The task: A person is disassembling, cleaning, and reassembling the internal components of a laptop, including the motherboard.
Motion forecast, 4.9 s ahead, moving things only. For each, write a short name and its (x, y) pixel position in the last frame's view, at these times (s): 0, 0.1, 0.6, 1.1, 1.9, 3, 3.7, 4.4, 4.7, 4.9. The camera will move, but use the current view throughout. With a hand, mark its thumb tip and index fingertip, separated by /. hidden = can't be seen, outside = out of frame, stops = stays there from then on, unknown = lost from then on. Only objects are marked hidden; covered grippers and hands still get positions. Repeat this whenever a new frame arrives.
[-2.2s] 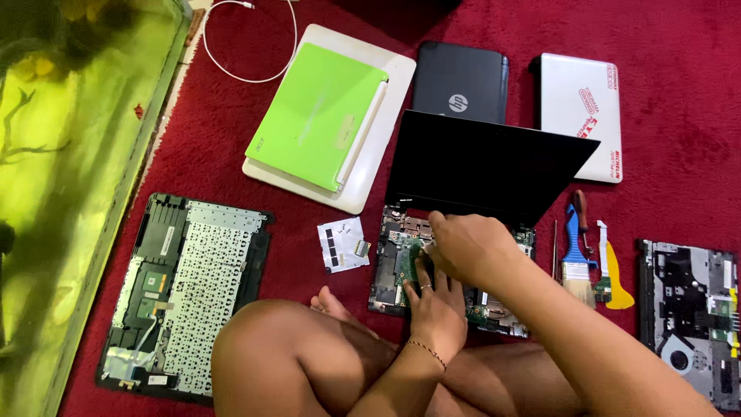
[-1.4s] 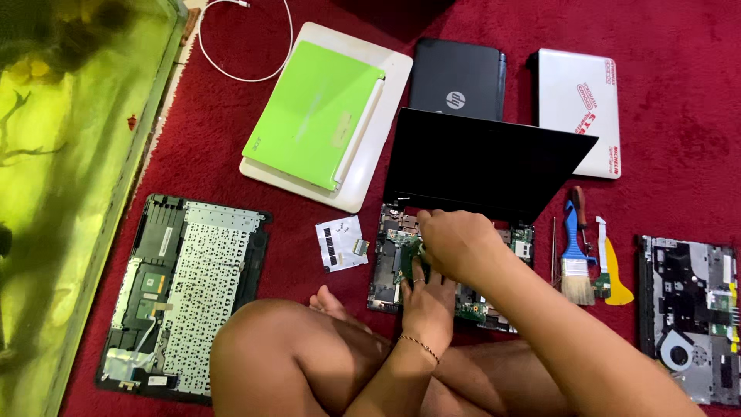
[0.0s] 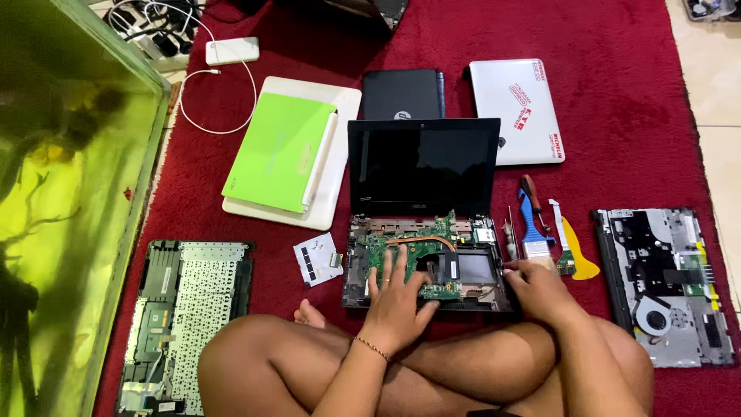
green laptop motherboard: (415, 257) (414, 255) (409, 225) (410, 188) (408, 187) (416, 198) (418, 197) (408, 196) (420, 190) (415, 199)
blue-handled paintbrush: (534, 235) (534, 235) (534, 235) (534, 235) (534, 235) (534, 235) (534, 235) (560, 213) (480, 255) (485, 221)
left hand: (433, 305)/(427, 288) (417, 300)/(424, 284) (391, 271)/(407, 255) (372, 205)/(372, 196) (401, 205)/(390, 195) (405, 210)/(400, 204) (403, 213)/(399, 208) (395, 211)/(394, 202) (407, 209)/(381, 181) (410, 207)/(387, 187)
right hand: (507, 271)/(509, 264) (507, 270)/(508, 264) (508, 256)/(508, 244) (517, 226)/(518, 205) (462, 231)/(457, 213) (460, 240)/(455, 219) (477, 225)/(463, 213) (546, 211)/(562, 215) (511, 254)/(493, 243) (489, 229)/(483, 225)

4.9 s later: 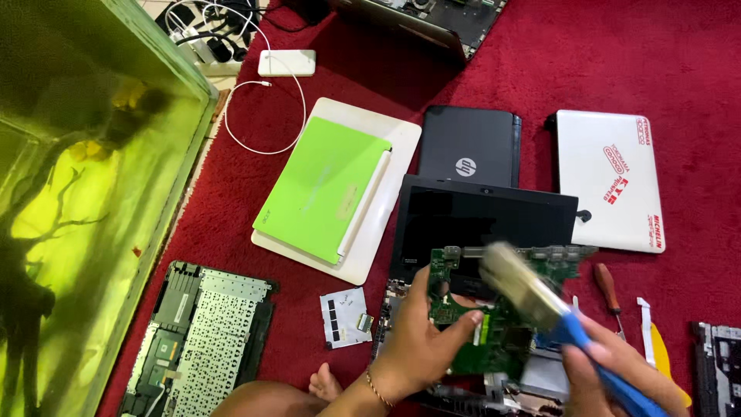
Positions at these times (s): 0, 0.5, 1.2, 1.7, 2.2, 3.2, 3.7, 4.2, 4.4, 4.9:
green laptop motherboard: (492, 313) (498, 298) (497, 280) (496, 278) (491, 291) (448, 263) (435, 248) (420, 250) (424, 250) (422, 257)
blue-handled paintbrush: (564, 328) (519, 355) (507, 363) (532, 362) (613, 350) (574, 319) (446, 382) (494, 400) (448, 371) (499, 396)
left hand: (478, 309)/(448, 268) (479, 327)/(451, 267) (489, 321)/(448, 265) (470, 315)/(441, 263) (457, 301)/(460, 271) (388, 261)/(419, 271) (377, 258)/(403, 266) (357, 251)/(386, 258) (367, 255)/(389, 262) (364, 260)/(385, 266)
right hand: (571, 346)/(561, 335) (553, 373)/(544, 356) (516, 383)/(499, 357) (534, 392)/(539, 352) (645, 374)/(605, 342) (555, 336)/(573, 336) (464, 397)/(453, 375) (499, 414)/(501, 392) (462, 385)/(459, 386) (512, 400)/(486, 384)

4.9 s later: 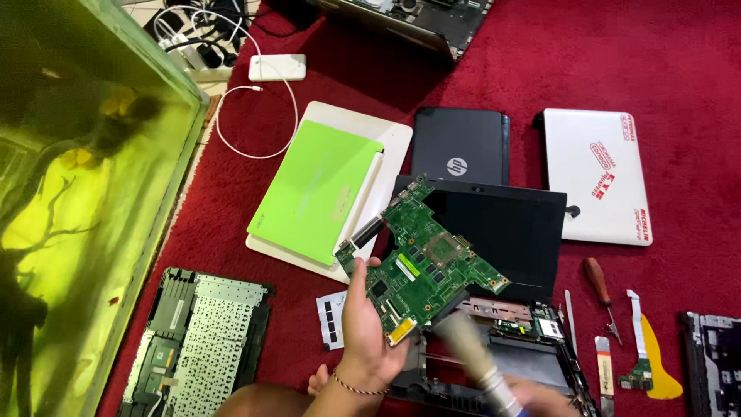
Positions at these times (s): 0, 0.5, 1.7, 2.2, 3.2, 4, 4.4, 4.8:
green laptop motherboard: (419, 256) (420, 251) (419, 250) (427, 258) (430, 261) (427, 262) (408, 258) (403, 251)
blue-handled paintbrush: (498, 392) (451, 395) (607, 329) (639, 325) (591, 336) (521, 346) (599, 320) (589, 320)
left hand: (362, 261)/(383, 265) (369, 259)/(382, 259) (373, 263)/(388, 267) (373, 263)/(387, 269) (380, 267)/(395, 272) (387, 265)/(399, 273) (376, 258)/(387, 266) (373, 261)/(371, 248)
right hand: (511, 396)/(485, 382) (462, 397)/(463, 391) (605, 330)/(628, 327) (646, 318)/(669, 317) (584, 351)/(602, 357) (532, 388)/(519, 365) (587, 335)/(601, 312) (581, 328)/(580, 309)

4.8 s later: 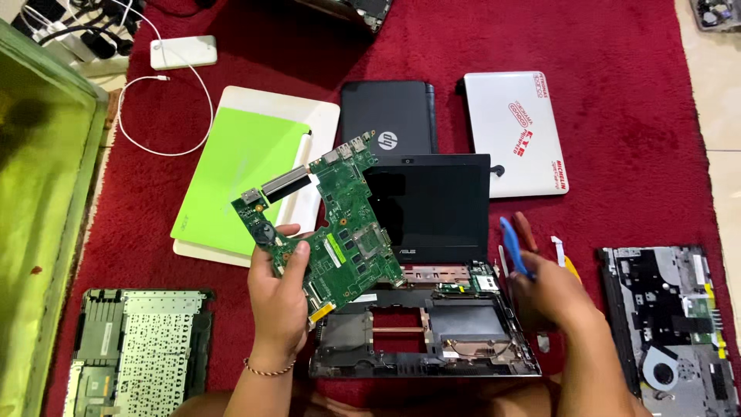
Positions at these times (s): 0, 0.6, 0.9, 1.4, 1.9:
green laptop motherboard: (333, 232) (359, 230) (419, 275) (418, 263) (425, 275)
blue-handled paintbrush: (523, 269) (530, 284) stops
left hand: (302, 247)/(299, 234) (336, 289)/(349, 270) (423, 312)/(433, 307) (385, 312)/(365, 255) (318, 328)/(333, 315)
right hand: (517, 277)/(515, 260) (497, 275)/(497, 256) (469, 303)/(451, 282) (468, 296)/(457, 268) (477, 313)/(465, 280)

